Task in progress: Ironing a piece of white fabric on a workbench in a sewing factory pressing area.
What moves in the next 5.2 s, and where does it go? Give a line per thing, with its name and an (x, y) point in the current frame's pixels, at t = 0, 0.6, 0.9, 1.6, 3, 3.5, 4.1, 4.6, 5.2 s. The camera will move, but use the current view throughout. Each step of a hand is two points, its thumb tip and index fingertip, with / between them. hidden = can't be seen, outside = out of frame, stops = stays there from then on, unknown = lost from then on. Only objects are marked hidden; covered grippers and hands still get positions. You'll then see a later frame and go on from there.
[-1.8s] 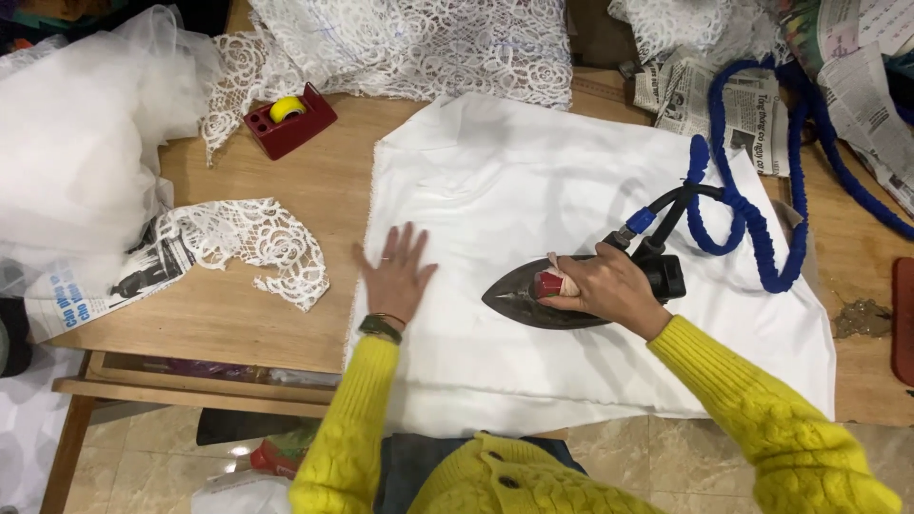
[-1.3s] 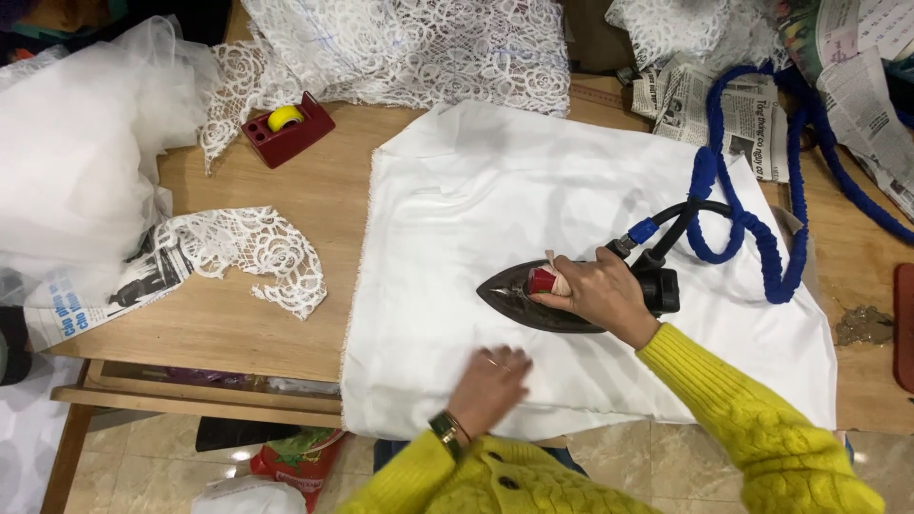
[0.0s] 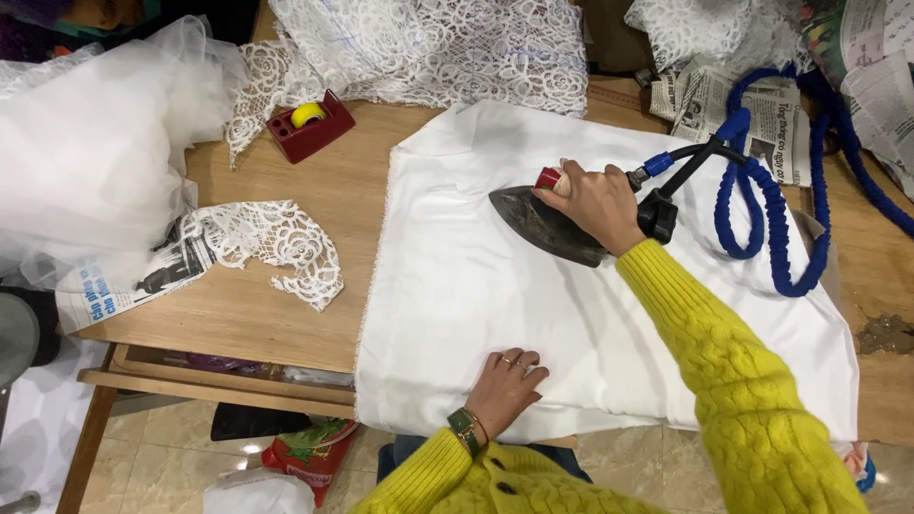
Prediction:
steam iron with red handle and blue hose: (568, 224) (572, 198) (577, 189) (739, 374) outside stops
plain white fabric piece: (593, 278) (593, 278) (593, 278) (593, 278) (621, 271) (604, 277) (596, 276) stops
left hand: (538, 394)/(542, 374) (538, 395)/(542, 376) (551, 393)/(543, 371) (548, 374)/(533, 350) (449, 317)/(424, 288) (419, 316)/(394, 285) (439, 254)/(423, 229) (416, 182)/(383, 162) (494, 210)/(483, 186)
right hand: (538, 193)/(568, 164) (543, 160)/(572, 138) (549, 150)/(580, 135) (738, 373)/(739, 361) (767, 339)/(779, 305) (810, 326)/(826, 323) (825, 307)/(834, 304) (812, 290)/(825, 277) (756, 240)/(765, 225)

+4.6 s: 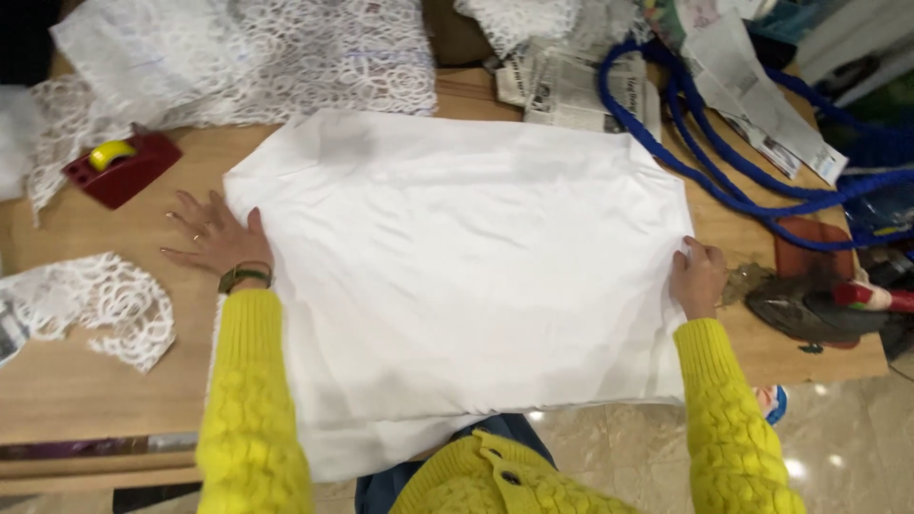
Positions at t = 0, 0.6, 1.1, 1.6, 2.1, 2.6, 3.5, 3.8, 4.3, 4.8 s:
steam iron with red handle and blue hose: (821, 307) (821, 307) (821, 307) (821, 307) (821, 307) (821, 307) (822, 308) (821, 305) (670, 316) (401, 298)
left hand: (259, 208)/(217, 192) (351, 224)/(339, 200) (285, 194)/(282, 196) (308, 169)/(292, 146) (314, 307)/(289, 280) (346, 283)/(332, 253) (336, 286)/(321, 253) (299, 301)/(276, 273) (290, 308)/(274, 277) (293, 307)/(288, 278)
right hand: (678, 252)/(688, 238) (619, 213)/(625, 197) (633, 200)/(636, 201) (643, 186)/(646, 184) (544, 269)/(548, 235) (545, 265)/(552, 230) (829, 322)/(881, 265) (837, 287)/(854, 289) (645, 304)/(647, 273) (351, 321)/(362, 267)

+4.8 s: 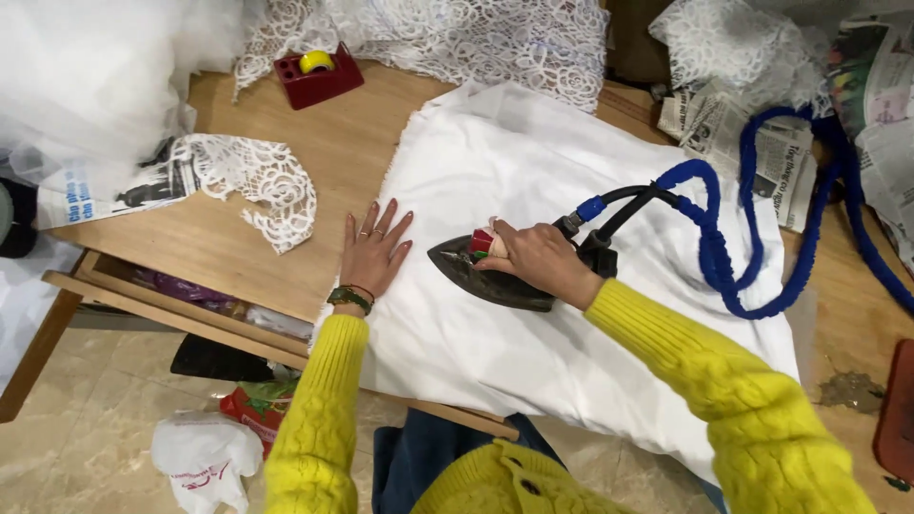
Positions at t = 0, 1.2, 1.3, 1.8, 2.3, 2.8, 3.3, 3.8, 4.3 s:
steam iron with red handle and blue hose: (510, 270) (545, 289) (549, 281) (611, 284) (696, 317) (699, 333) (574, 312) (488, 296) (497, 293)
right hand: (478, 269)/(497, 226) (518, 294)/(542, 264) (520, 275)/(550, 250) (592, 252)/(631, 241) (694, 279)/(731, 282) (680, 322)/(711, 297) (544, 307)/(569, 269) (454, 288)/(476, 256) (469, 278)/(497, 253)

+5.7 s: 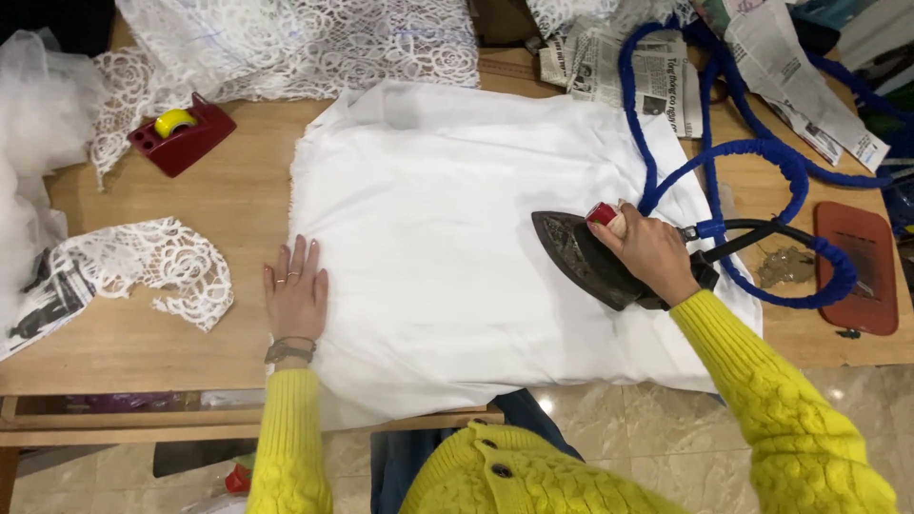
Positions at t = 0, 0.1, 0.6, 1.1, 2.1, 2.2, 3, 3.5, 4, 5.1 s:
steam iron with red handle and blue hose: (607, 260) (613, 260) (634, 254) (643, 248) (643, 268) (643, 269) (647, 241) (562, 283) (436, 300) (368, 305)
left hand: (323, 273)/(317, 242) (323, 273)/(317, 243) (321, 273)/(314, 244) (317, 272)/(311, 244) (318, 274)/(311, 245) (318, 274)/(311, 245) (317, 275)/(311, 244) (323, 277)/(315, 247) (326, 279)/(319, 250) (258, 272)/(252, 243)
right hand: (593, 230)/(621, 215) (601, 228)/(628, 215) (627, 223)/(655, 215) (634, 216)/(663, 213) (629, 268)/(650, 240) (628, 281)/(651, 248) (631, 207)/(660, 199) (533, 274)/(551, 240) (397, 302)/(411, 260) (317, 312)/(332, 268)

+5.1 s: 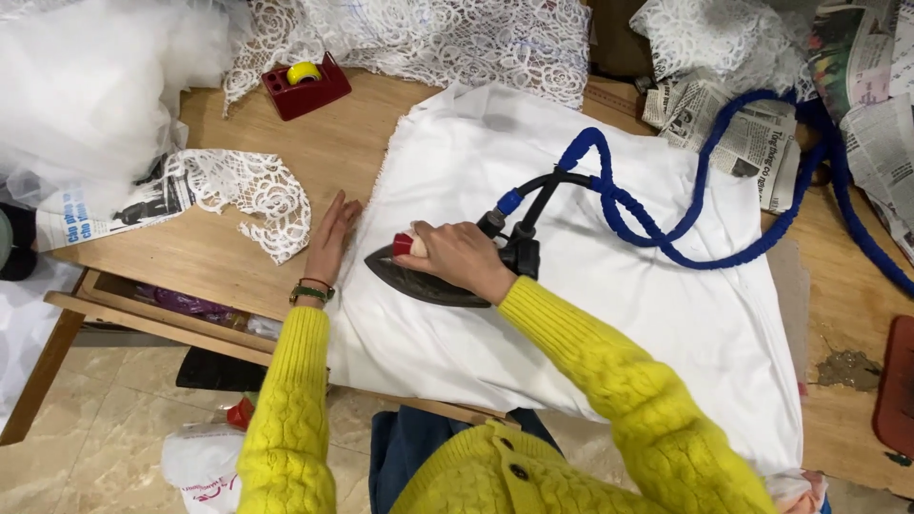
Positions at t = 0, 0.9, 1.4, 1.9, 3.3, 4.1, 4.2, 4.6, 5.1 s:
steam iron with red handle and blue hose: (440, 273) (520, 279) (595, 282) (629, 281) outside outside stops
left hand: (343, 218)/(344, 191) (371, 235)/(351, 197) (371, 234)/(353, 199) (371, 232)/(354, 199) (480, 282)/(456, 243) (374, 300)/(335, 289) (356, 325)/(315, 321) (374, 353)/(316, 347) (368, 347)/(314, 333)
right hand: (396, 264)/(416, 230) (486, 266)/(507, 238) (574, 263)/(597, 242) (611, 261)/(635, 247) outside (857, 407)/(904, 368) (803, 406)/(842, 389) (778, 446)/(789, 467) (754, 459)/(758, 458)

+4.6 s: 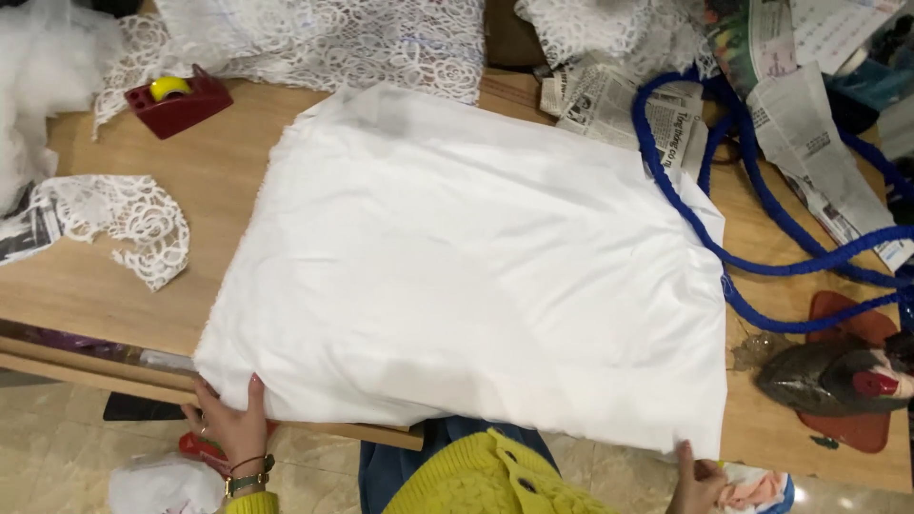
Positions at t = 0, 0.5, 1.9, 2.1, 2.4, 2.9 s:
plain white fabric piece: (478, 271) (480, 277) (392, 427) (473, 294) (507, 229) (478, 193)
left hand: (257, 381)/(195, 381) (255, 375)/(196, 365) outside (51, 85)/(116, 51) outside (370, 254)/(366, 246)
right hand: (689, 442)/(703, 462) (662, 458)/(673, 455) unknown

